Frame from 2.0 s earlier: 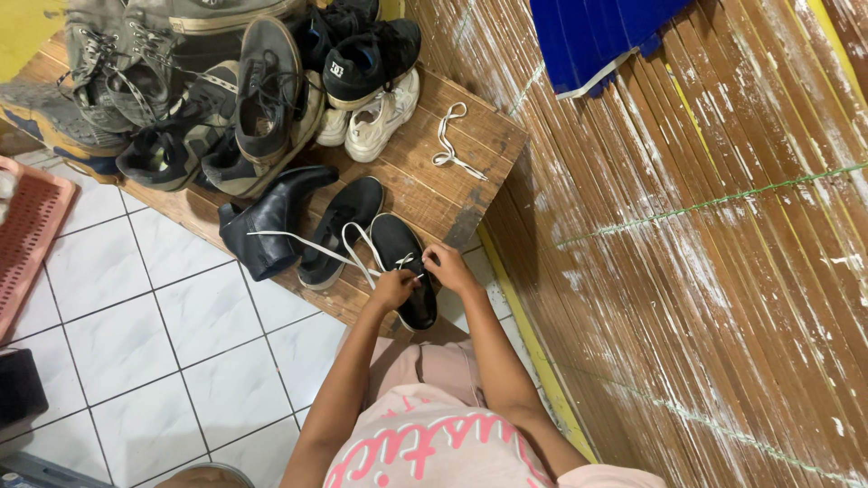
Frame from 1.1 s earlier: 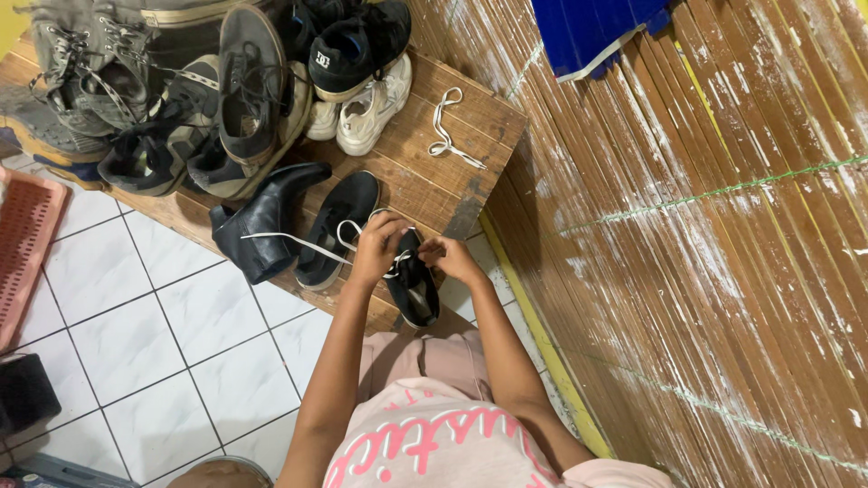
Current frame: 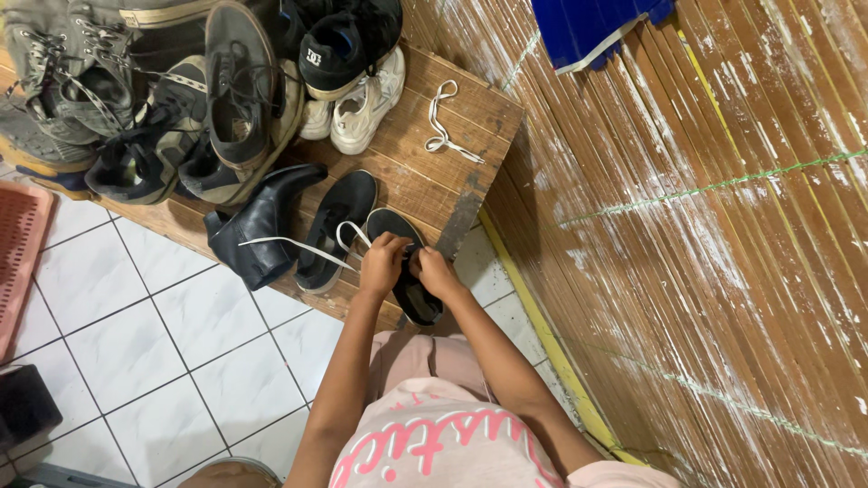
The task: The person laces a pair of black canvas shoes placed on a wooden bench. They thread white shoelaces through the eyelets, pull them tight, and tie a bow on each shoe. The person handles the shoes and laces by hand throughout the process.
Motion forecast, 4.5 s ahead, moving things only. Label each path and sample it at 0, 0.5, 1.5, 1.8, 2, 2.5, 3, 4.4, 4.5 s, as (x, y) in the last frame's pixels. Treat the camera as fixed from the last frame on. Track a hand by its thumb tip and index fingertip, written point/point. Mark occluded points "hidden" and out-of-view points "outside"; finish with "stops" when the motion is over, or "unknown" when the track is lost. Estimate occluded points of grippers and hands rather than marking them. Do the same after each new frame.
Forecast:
right hand: (411, 263)/(415, 260) (430, 257)/(431, 254) (428, 259)/(426, 255) (427, 259)/(427, 257) (424, 265)/(425, 259) (420, 261)/(423, 258) (427, 261)/(427, 255) stops

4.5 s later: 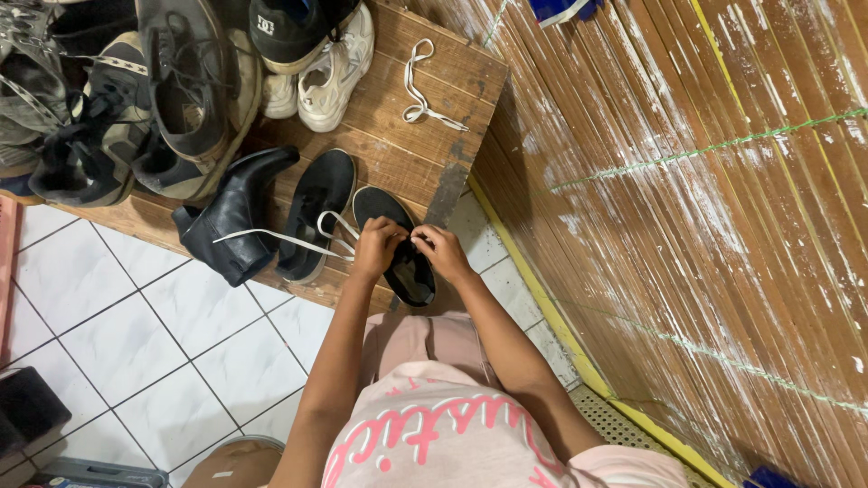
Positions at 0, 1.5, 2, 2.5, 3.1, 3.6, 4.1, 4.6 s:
black canvas shoe: (396, 247) (405, 260) stops
white shoelace: (332, 237) (354, 245) (401, 234) (417, 234) (418, 238) (408, 242) (398, 236) (426, 237)
left hand: (401, 239)/(403, 233) (412, 242)/(410, 236) (410, 240)/(408, 234) (408, 245)/(407, 240) (414, 246)/(410, 240) (399, 260)/(380, 250) (357, 242)/(347, 242) (425, 221)/(404, 192)
right hand: (413, 240)/(414, 234) (447, 206)/(453, 202) (410, 233)/(415, 234) (506, 183)/(500, 187) (471, 193)/(461, 194) (502, 172)/(486, 171) (516, 175)/(501, 174) (492, 171)/(473, 169)

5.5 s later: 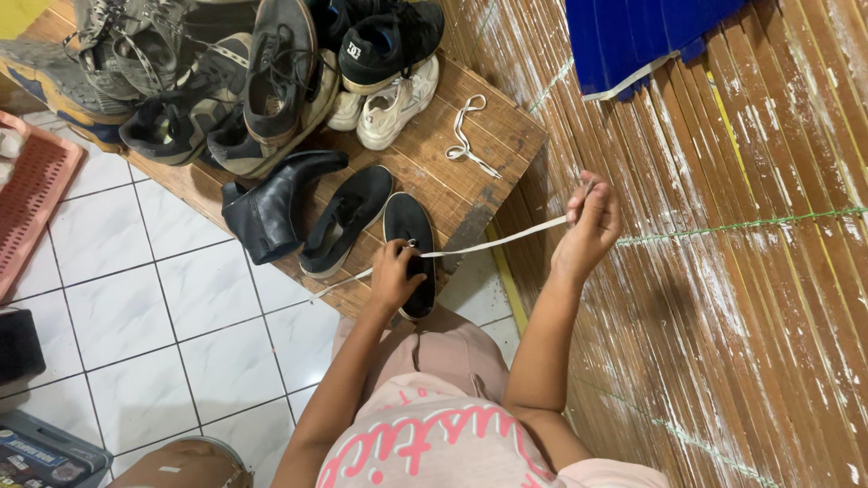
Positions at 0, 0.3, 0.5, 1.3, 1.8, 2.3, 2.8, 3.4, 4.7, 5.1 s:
black canvas shoe: (410, 255) (411, 253) (408, 254) (410, 253) (409, 252) (398, 258) (393, 262) (393, 259) (373, 256) (368, 255)
white shoelace: (430, 255) (420, 249) (415, 247) (411, 246) (411, 252) (401, 259) (387, 256) (385, 256) (357, 250) (356, 246)
left hand: (423, 274)/(417, 254) (408, 268)/(406, 256) (408, 267)/(405, 257) (403, 265)/(401, 261) (400, 263)/(395, 255) (377, 261)/(379, 253) (375, 263)/(373, 258) (377, 260)/(374, 255) (324, 246)/(323, 236) (330, 222)/(333, 227)
right hand: (601, 187)/(583, 178) (510, 182)/(504, 173) (456, 204)/(452, 197) (422, 247)/(422, 241) (416, 269)/(417, 264) (406, 261)/(407, 256) (391, 257)/(391, 255) (383, 254)/(385, 251) (367, 256)/(370, 253) (364, 251)/(366, 248)

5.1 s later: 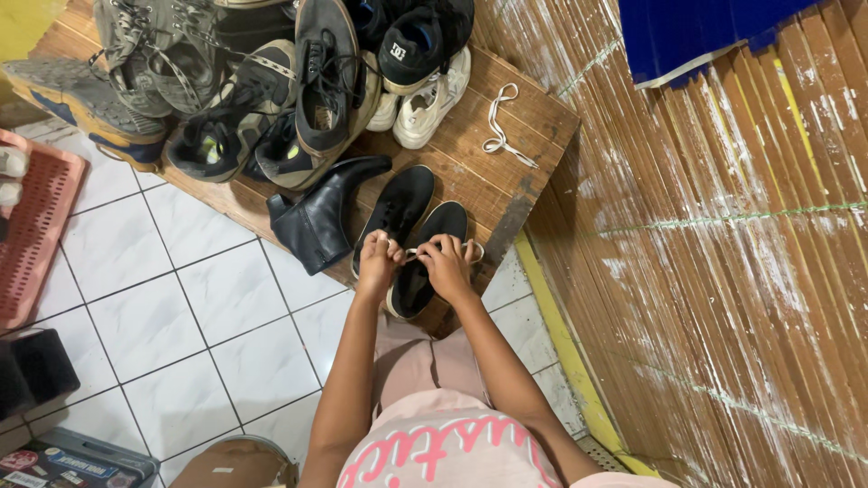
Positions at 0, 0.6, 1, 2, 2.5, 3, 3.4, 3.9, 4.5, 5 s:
white shoelace: (411, 252) (404, 247) (418, 247) (410, 253) (417, 254) (437, 240) (435, 243) (416, 245) stops
left hand: (383, 230)/(386, 235) (346, 239)/(355, 227) (416, 252)/(411, 256) (326, 254)/(326, 250) (413, 245)/(419, 231) (408, 207)/(401, 213) (424, 210)/(428, 205) (397, 206)/(413, 202) (405, 256)/(408, 247) (398, 250)/(401, 251)
right hand: (419, 257)/(421, 253) (425, 250)/(425, 249) (424, 253)/(423, 249) (438, 245)/(432, 237) (429, 246)/(429, 238) (473, 210)/(471, 204) (435, 225)/(438, 216) (424, 242)/(442, 231) (419, 277)/(434, 276) (440, 267)/(448, 270)

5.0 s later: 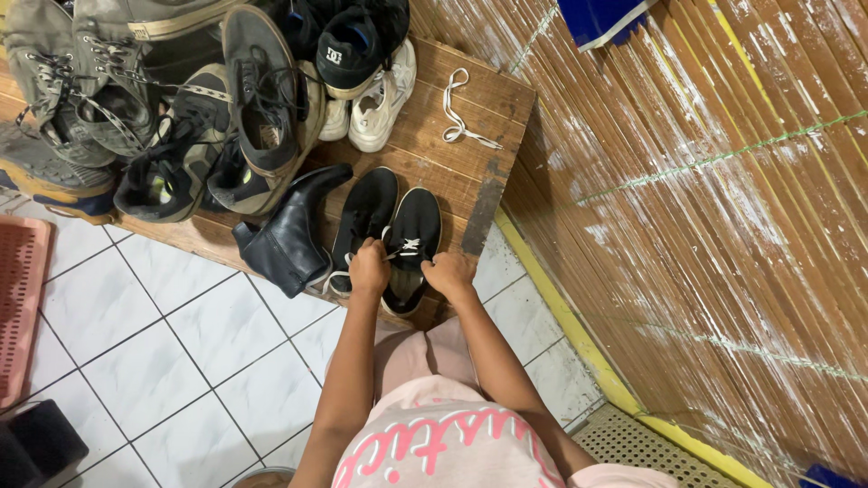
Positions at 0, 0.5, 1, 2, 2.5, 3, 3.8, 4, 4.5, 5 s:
white shoelace: (400, 251) (397, 256) (417, 248) (419, 241) (402, 250) (414, 248) stops
left hand: (380, 255)/(383, 255) (385, 212)/(386, 207) (414, 232)/(423, 222) (437, 239)/(439, 230) (420, 248)/(420, 247) (411, 249)/(408, 247) (421, 263)/(422, 260) (422, 262)/(422, 260) (418, 257)/(414, 249) (414, 270)/(413, 251)
right hand: (425, 264)/(434, 265) (426, 268)/(437, 267) (444, 219)/(433, 213) (428, 241)/(446, 219) (421, 268)/(425, 265) (421, 266)/(427, 263) (432, 268)/(434, 260) (432, 271)/(431, 260) (414, 283)/(428, 262) (421, 270)/(430, 261)

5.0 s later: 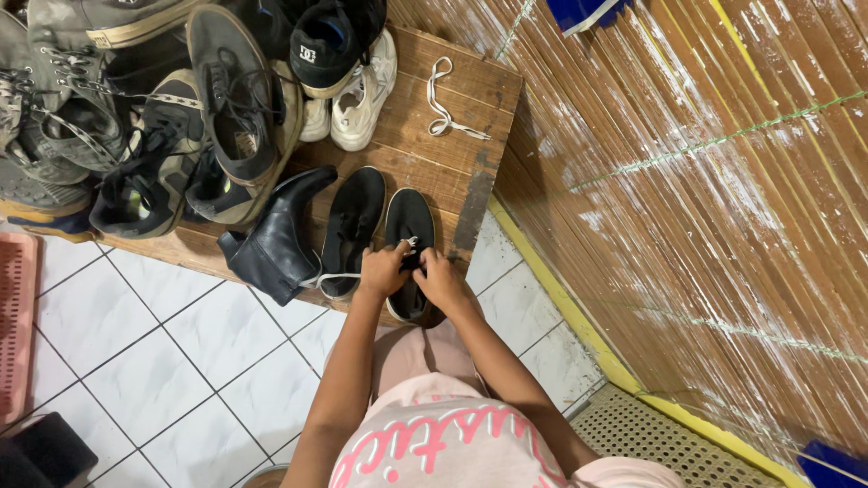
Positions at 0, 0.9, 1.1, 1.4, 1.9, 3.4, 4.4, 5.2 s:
white shoelace: (408, 247) (409, 250) (411, 251) (416, 246) (418, 248) (415, 255) (427, 257) (449, 232)
left hand: (408, 270)/(406, 250) (404, 271)/(400, 266) (407, 273)/(404, 265) (414, 256)/(413, 252) (420, 252)/(426, 244) (422, 255)/(426, 251) (424, 253)/(432, 251) (451, 234)/(451, 233)
right hand: (415, 269)/(424, 260) (430, 264)/(435, 249) (433, 264)/(437, 257) (433, 265)/(437, 260) (434, 264)/(442, 262) (434, 265)/(438, 260) (434, 261)/(436, 259) (468, 222)/(460, 227)

